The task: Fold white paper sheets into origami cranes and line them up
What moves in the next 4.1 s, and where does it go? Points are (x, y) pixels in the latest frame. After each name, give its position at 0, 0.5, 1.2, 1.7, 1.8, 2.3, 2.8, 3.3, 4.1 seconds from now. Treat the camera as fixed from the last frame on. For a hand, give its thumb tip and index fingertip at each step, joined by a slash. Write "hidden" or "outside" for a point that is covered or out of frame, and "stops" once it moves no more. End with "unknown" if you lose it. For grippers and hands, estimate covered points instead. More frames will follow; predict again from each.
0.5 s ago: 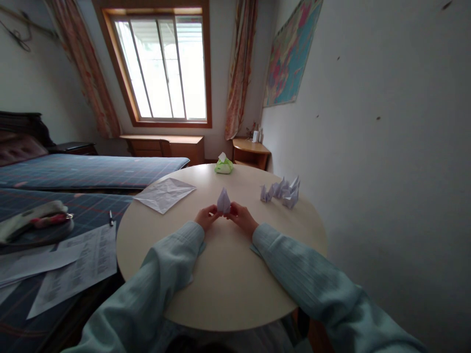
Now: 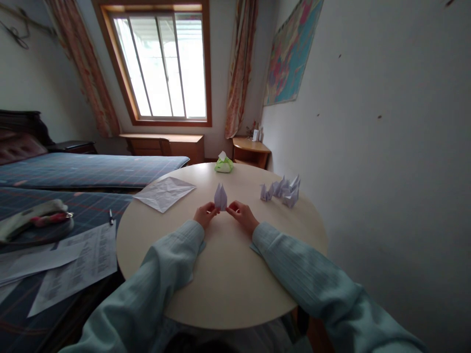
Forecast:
left hand: (220, 208)/(219, 210) (224, 215)/(223, 216) (228, 215)/(227, 216) (226, 214)/(226, 216) (226, 214)/(225, 216) (222, 211)/(223, 210) (222, 212)/(217, 206) (223, 215)/(218, 216) (223, 214)/(222, 213)
right hand: (226, 209)/(229, 211) (228, 213)/(232, 218) (225, 215)/(228, 220) (222, 218)/(223, 218) (223, 216)/(223, 217) (226, 210)/(228, 216) (225, 212)/(226, 216) (224, 215)/(226, 216) (226, 211)/(226, 208)

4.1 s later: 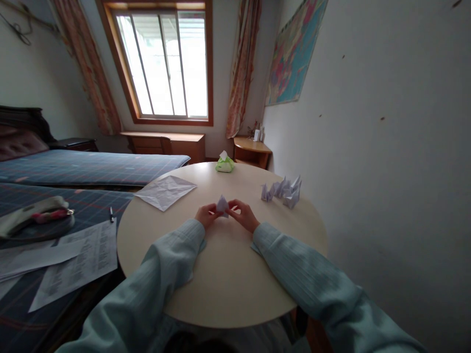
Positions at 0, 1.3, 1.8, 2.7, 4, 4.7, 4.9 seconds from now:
left hand: (223, 213)/(222, 212) (221, 204)/(220, 203) (221, 205)/(220, 203) (222, 211)/(221, 209) (219, 210)/(222, 211) (224, 211)/(220, 206) (221, 208)/(218, 205)

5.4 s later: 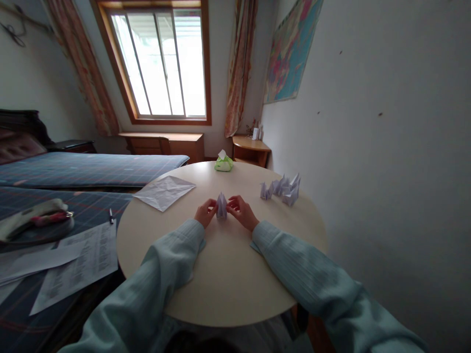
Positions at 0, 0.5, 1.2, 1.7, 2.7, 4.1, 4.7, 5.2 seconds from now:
right hand: (226, 208)/(229, 202) (227, 209)/(227, 209) (228, 208)/(228, 209) (227, 208)/(229, 210) (229, 210)/(229, 210) (227, 218)/(221, 215) (225, 215)/(222, 212) (227, 210)/(226, 211)

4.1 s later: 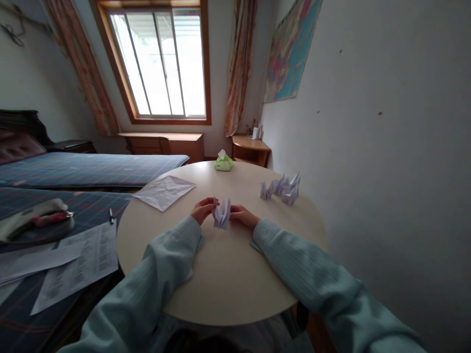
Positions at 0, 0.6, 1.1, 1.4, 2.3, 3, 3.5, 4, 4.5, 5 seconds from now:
right hand: (227, 218)/(221, 214) (225, 214)/(222, 212) (227, 210)/(226, 210) stops

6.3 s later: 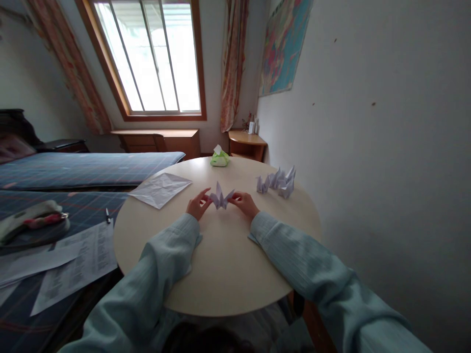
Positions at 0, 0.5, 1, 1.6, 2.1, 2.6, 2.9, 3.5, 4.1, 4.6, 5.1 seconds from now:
white origami crane: (220, 199) (245, 182) (248, 183) (251, 183) (257, 180) stops
white origami crane: (262, 185) (262, 185) hidden hidden (272, 182) stops
creased white paper sheet: (160, 189) (160, 189) (161, 188) (162, 188) (162, 188) (161, 185) (204, 189) (222, 211) (216, 206) (216, 205) (217, 199)
left hand: (211, 201)/(210, 189) (181, 195)/(176, 186) (174, 199)/(165, 193) (172, 198)/(165, 195) (172, 199)/(165, 195) (168, 198)/(169, 200) (195, 204)/(197, 205) (222, 222)/(225, 211) (216, 214)/(218, 205) (212, 210)/(208, 201) (200, 198)/(198, 197)
right hand: (228, 199)/(228, 200) (251, 184)/(250, 182) (252, 184)/(254, 178) (255, 184)/(258, 179) (263, 183)/(265, 179) (254, 186)/(252, 179) (243, 188)/(243, 185) (239, 198)/(235, 195) (232, 203)/(234, 188) (233, 203)/(231, 201) (236, 196)/(235, 192)

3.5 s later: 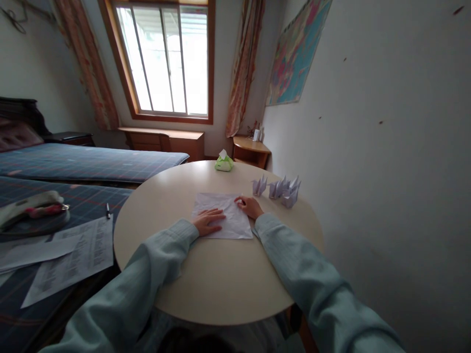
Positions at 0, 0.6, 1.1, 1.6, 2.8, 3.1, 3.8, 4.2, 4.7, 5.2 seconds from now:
creased white paper sheet: (222, 216) (217, 210) (217, 209) (218, 203) (220, 209) (219, 209) (212, 212) (221, 258) (229, 235) (220, 235)
left hand: (221, 227)/(225, 216) (216, 218)/(218, 209) (212, 214)/(209, 204) (201, 200)/(199, 199) (199, 204)/(197, 203) (198, 204)/(197, 203) (196, 203)/(192, 204) (213, 215)/(207, 217) (212, 210)/(211, 201) (206, 194)/(220, 204)
right hand: (240, 204)/(236, 200) (233, 208)/(236, 193) (234, 208)/(232, 206) (238, 201)/(236, 197) (242, 197)/(241, 201) (242, 196)/(239, 202) (242, 195)/(234, 202) (220, 218)/(220, 225) (225, 204)/(224, 207) (226, 205)/(230, 215)

